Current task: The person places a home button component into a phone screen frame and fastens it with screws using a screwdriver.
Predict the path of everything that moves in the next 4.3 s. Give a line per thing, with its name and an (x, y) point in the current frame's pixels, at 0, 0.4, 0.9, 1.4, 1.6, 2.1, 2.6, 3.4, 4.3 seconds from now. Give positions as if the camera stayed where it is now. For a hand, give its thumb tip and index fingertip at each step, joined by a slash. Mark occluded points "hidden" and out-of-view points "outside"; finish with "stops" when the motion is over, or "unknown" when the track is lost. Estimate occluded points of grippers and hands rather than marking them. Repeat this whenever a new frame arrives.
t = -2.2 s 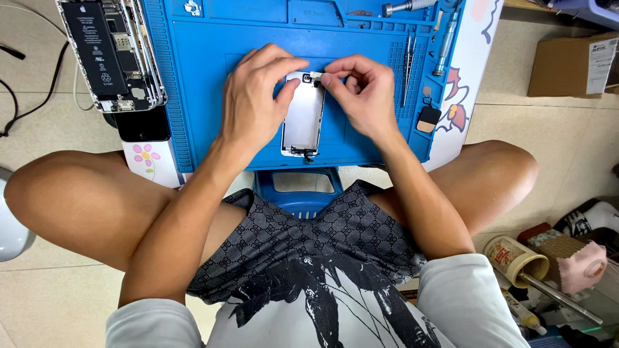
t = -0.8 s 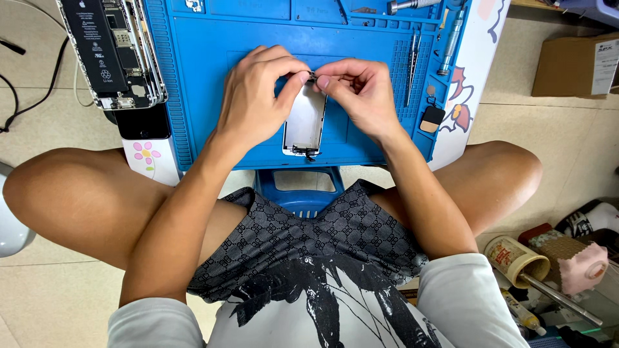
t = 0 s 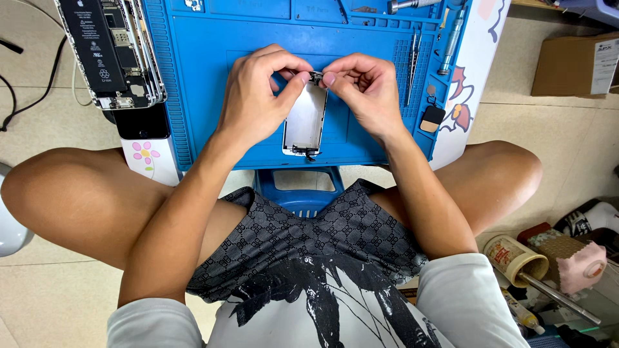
left hand: (303, 75)/(313, 75) (304, 70)/(305, 72) (297, 76)/(297, 68) (294, 85)/(302, 76) (292, 86)/(301, 80) (302, 77)/(295, 80) (305, 74)/(298, 75) (304, 73)/(297, 71) (301, 70)/(300, 64)
right hand: (325, 77)/(323, 74) (320, 77)/(321, 77) (319, 78)/(314, 79) (318, 79)/(311, 82) (318, 79)/(311, 81) (319, 75)/(313, 71) (320, 75)/(315, 74) (320, 79)/(320, 76) (318, 73)/(319, 70)

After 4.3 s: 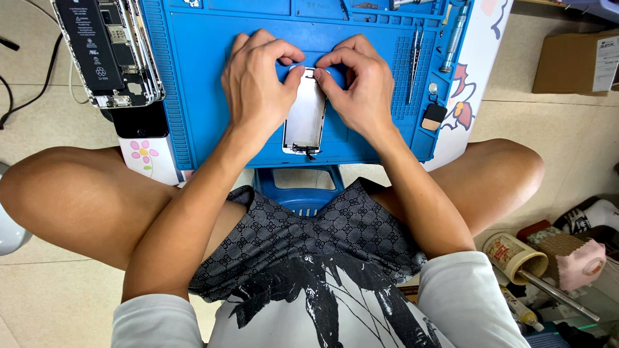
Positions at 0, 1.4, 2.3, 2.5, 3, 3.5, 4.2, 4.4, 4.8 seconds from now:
left hand: (300, 67)/(299, 61) (302, 67)/(303, 55) (301, 68)/(304, 56) (300, 68)/(303, 59) (303, 69)/(301, 63) (305, 70)/(301, 69) (324, 72)/(326, 64) (313, 67)/(318, 54) (311, 72)/(309, 60)

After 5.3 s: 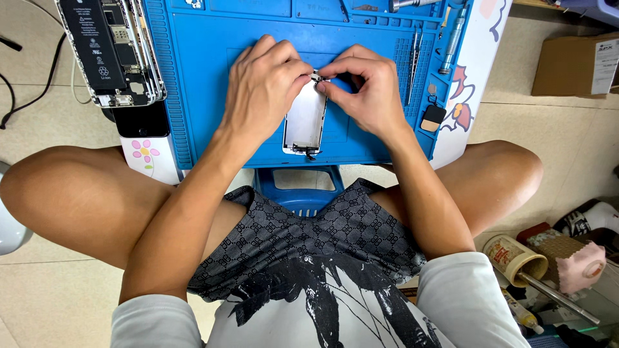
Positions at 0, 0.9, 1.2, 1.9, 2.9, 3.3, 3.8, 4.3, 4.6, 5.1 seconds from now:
left hand: (311, 76)/(308, 69) (302, 84)/(301, 64) (301, 83)/(302, 70) (304, 80)/(303, 75) (307, 78)/(296, 83) (303, 76)/(291, 88) (291, 77)/(290, 89) (304, 72)/(298, 87) (303, 75)/(299, 83) (304, 77)/(296, 77)

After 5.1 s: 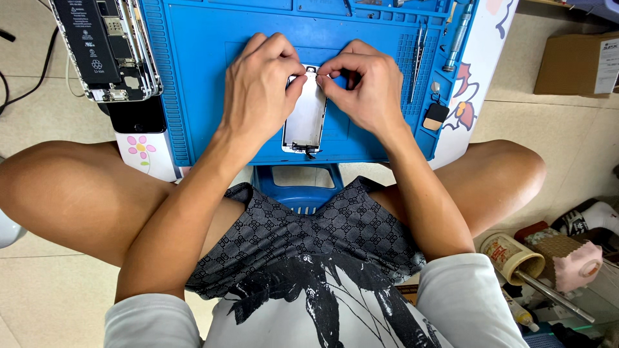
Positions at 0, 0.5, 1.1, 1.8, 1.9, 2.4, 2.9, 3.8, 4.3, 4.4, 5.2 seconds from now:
left hand: (306, 73)/(298, 72) (300, 84)/(298, 70) (306, 75)/(299, 70) (303, 71)/(298, 70) (301, 70)/(295, 70) (298, 83)/(296, 73) (298, 82)/(296, 72) (307, 103)/(310, 72) (308, 107)/(310, 72) stops

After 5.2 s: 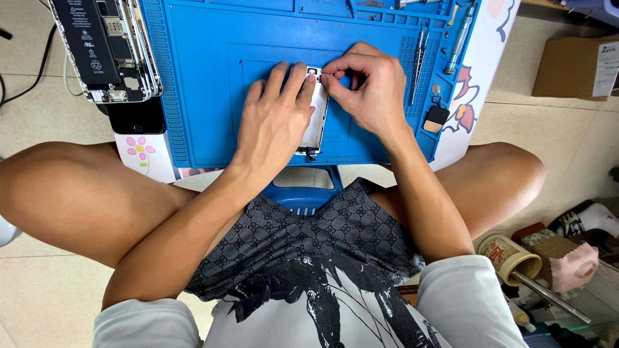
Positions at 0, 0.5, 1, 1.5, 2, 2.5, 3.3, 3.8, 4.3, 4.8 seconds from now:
left hand: (309, 109)/(310, 75) (313, 111)/(311, 74) (315, 113)/(311, 73) (315, 113)/(311, 74) (315, 114)/(311, 73) (309, 101)/(307, 64) (299, 83)/(300, 77) (300, 87)/(297, 76) (305, 86)/(302, 73) (305, 77)/(302, 76)

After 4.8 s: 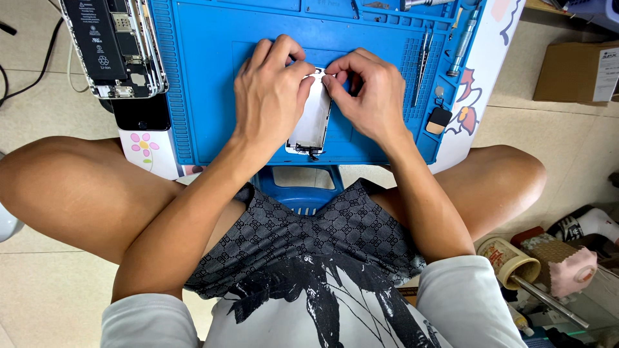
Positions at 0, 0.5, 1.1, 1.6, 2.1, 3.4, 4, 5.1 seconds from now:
left hand: (311, 76)/(308, 75) (312, 72)/(306, 74) (302, 78)/(304, 86) (320, 111)/(314, 73) stops
right hand: (330, 76)/(328, 79) (329, 77)/(326, 78) (328, 75)/(328, 75) (326, 75)/(328, 74) (328, 76)/(327, 74) (326, 73)/(329, 72) (473, 40)/(470, 41) (490, 46)/(478, 65)

